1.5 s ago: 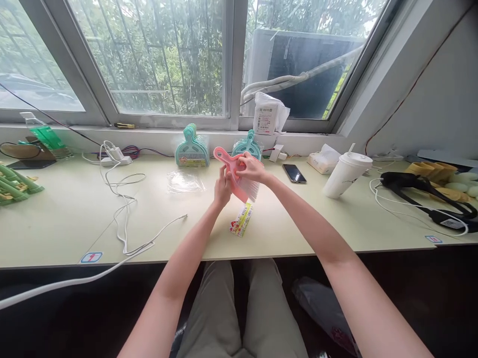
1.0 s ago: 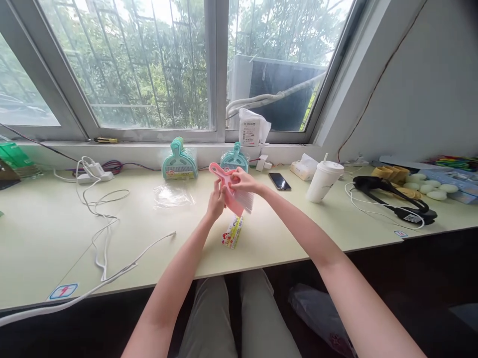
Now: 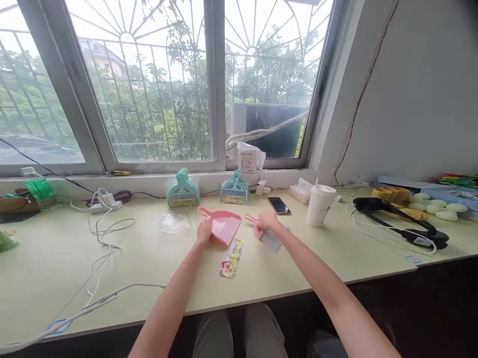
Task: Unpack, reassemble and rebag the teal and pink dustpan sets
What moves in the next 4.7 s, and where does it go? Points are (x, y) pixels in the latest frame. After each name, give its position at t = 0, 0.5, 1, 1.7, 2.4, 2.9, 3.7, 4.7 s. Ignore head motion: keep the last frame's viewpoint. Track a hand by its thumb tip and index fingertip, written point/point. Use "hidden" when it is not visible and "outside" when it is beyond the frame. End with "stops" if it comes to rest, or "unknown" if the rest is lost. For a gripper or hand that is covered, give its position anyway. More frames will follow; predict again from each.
pink dustpan: (223, 225) (227, 228) (243, 228) (243, 224) (241, 225) (240, 224) (240, 226) (223, 213)
pink hand brush: (264, 234) (265, 233) (246, 226) (244, 223) (241, 223) (241, 222) (241, 224) (224, 217)
left hand: (211, 218)/(214, 223) (209, 223)/(210, 230) (227, 227)/(229, 226) (220, 228)/(224, 223) (225, 227)/(226, 227) (227, 228)/(229, 228) (223, 229)/(230, 229) (223, 217)/(220, 208)
right hand: (261, 230)/(261, 226) (259, 227)/(263, 225) (243, 218)/(243, 219) (237, 222)/(234, 222) (238, 222)/(235, 222) (238, 222)/(235, 222) (237, 222)/(235, 223) (221, 209)/(222, 208)

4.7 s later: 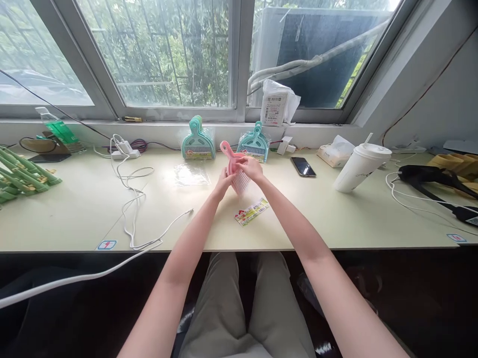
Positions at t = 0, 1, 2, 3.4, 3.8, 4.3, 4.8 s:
pink dustpan: (238, 169) (243, 175) (244, 168) (249, 170) (251, 171) (249, 183) (246, 184)
pink hand brush: (239, 173) (243, 178) (246, 169) (250, 169) (251, 171) (249, 183) (246, 183)
colorful paper label: (252, 211) (251, 190) (251, 180) (256, 178) (258, 179) (257, 187) (254, 187)
clear plastic bag: (191, 176) (191, 176) (191, 176) (191, 176) (190, 178) (211, 175) (210, 169)
left hand: (239, 173)/(235, 163) (240, 175)/(240, 170) (244, 180)/(240, 165) (236, 170)/(239, 167) (210, 183)/(214, 178) (221, 184)/(225, 184) (213, 181)/(221, 170)
right hand: (237, 164)/(238, 163) (258, 182)/(258, 181) (260, 175)/(264, 170) (256, 178)/(260, 174) (258, 180)/(262, 175) (258, 186)/(258, 180) (255, 186)/(256, 180)

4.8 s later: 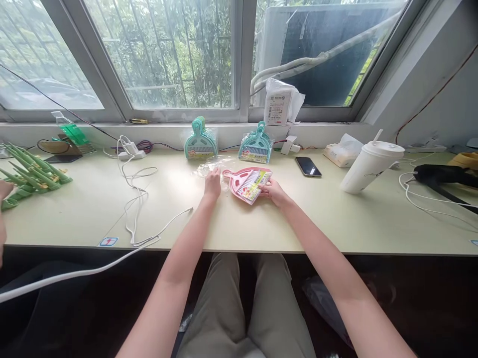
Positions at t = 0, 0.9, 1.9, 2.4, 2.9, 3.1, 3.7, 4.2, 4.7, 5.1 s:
pink dustpan: (247, 184) (250, 180) (256, 163) (258, 161) (252, 164) (248, 166) (248, 167) (240, 173) (243, 171) (246, 170)
pink hand brush: (247, 183) (250, 179) (257, 164) (258, 162) (254, 166) (250, 166) (250, 167) (243, 170) (246, 169) (248, 167)
colorful paper label: (255, 187) (256, 185) (265, 172) (265, 173) (264, 174) (261, 174) (264, 173) (258, 171) stops
clear plastic bag: (212, 169) (223, 167) (248, 166) (255, 163) (256, 162) (252, 162) (252, 163) (244, 167) stops
left hand: (214, 181)/(223, 171) (230, 179)/(239, 170) (249, 174)/(251, 169) (255, 177)/(240, 162) (252, 177)/(251, 164) (250, 178)/(250, 167) (253, 182)/(255, 177) (251, 183)/(255, 173) stops
right hand: (257, 187)/(258, 180) (257, 185)/(262, 177) (261, 176)/(266, 172) (263, 175)/(268, 172) (259, 177)/(264, 173) (255, 180)/(261, 175) (257, 179)/(261, 175) (251, 183)/(253, 175) (255, 181)/(256, 175) (256, 180)/(258, 173)

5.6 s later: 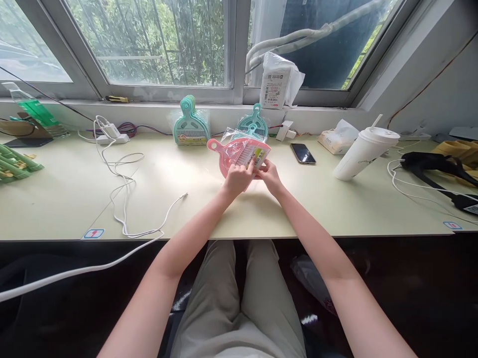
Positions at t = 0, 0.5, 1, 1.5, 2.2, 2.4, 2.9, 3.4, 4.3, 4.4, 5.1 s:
pink dustpan: (240, 157) (246, 153) (257, 143) (256, 144) (255, 146) (255, 145) (251, 147) (251, 146) (253, 145) (251, 147) (243, 152)
pink hand brush: (243, 154) (248, 152) (258, 145) (257, 146) (256, 148) (256, 147) (252, 150) (252, 148) (253, 148) (252, 149) (243, 154)
colorful paper label: (256, 157) (260, 157) (264, 158) (262, 159) (261, 160) (260, 160) (257, 161) (256, 160) (257, 159) (255, 160) (247, 164)
clear plastic bag: (241, 153) (246, 151) (256, 147) (256, 148) (255, 149) (255, 148) (251, 151) (251, 149) (252, 149) (251, 150) (242, 154)
left hand: (249, 171)/(254, 158) (250, 171)/(257, 162) (244, 157)/(233, 142) (251, 159)/(255, 155) (253, 163)/(250, 147) (251, 163)/(249, 147) (249, 163)/(242, 145) (249, 165)/(242, 145) (245, 166)/(242, 149) (244, 165)/(241, 150) (234, 165)/(234, 159)
right hand: (251, 168)/(253, 161) (256, 164)/(259, 159) (265, 158)/(269, 154) (264, 159)/(267, 155) (262, 160)/(265, 156) (260, 160)/(264, 157) (257, 163)/(258, 161) (257, 163)/(259, 161) (261, 160)/(259, 163) (264, 158)/(259, 164) (265, 159)/(264, 161)

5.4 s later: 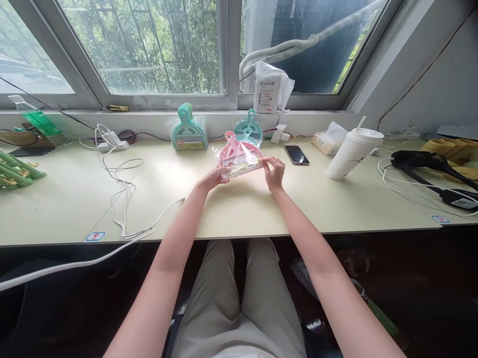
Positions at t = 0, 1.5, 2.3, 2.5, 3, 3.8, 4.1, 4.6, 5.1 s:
pink dustpan: (239, 156) (224, 155) (187, 137) stops
pink hand brush: (239, 158) (224, 158) (188, 139) stops
colorful paper label: (243, 168) (224, 167) (188, 147) stops
clear plastic bag: (238, 157) (224, 156) (187, 137) stops
left hand: (232, 170)/(232, 163) (207, 163)/(208, 164) (172, 150)/(170, 142) (172, 148)/(174, 145) (171, 144)/(171, 147) (165, 141)/(165, 143) (166, 140)/(169, 142) (169, 140)/(166, 142) (158, 141)/(159, 144)
right hand: (262, 159)/(259, 161) (237, 164)/(242, 163) (202, 145)/(203, 141) (202, 142)/(205, 141) (201, 136)/(202, 140) (201, 136)/(202, 138) (202, 138)/(204, 142) (202, 140)/(204, 141) (205, 140)/(205, 136)

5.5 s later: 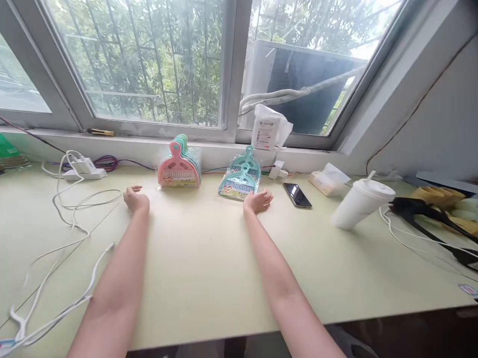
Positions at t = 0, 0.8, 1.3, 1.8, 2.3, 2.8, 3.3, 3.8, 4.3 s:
teal dustpan and brush set: (240, 183) (231, 211) (233, 212) (223, 211) (227, 202) (237, 204) (231, 208) (229, 218) (247, 209)
clear plastic bag: (240, 183) (231, 214) (234, 215) (224, 216) (229, 206) (238, 205) (225, 198) (197, 214) (139, 229)
left hand: (141, 199)/(142, 189) (190, 212)/(195, 197) (209, 213)/(205, 201) (215, 212)/(213, 206) (215, 209)/(218, 201) (216, 206)/(217, 206) (196, 201)/(197, 199) (187, 205)/(184, 206) (199, 203)/(180, 193)
right hand: (254, 194)/(260, 187) (253, 217)/(254, 205) (257, 217)/(257, 206) (249, 210)/(249, 205) (243, 211)/(246, 210) (249, 210)/(260, 199) (248, 208)/(266, 192) (244, 214)/(252, 195) (262, 210)/(269, 201)

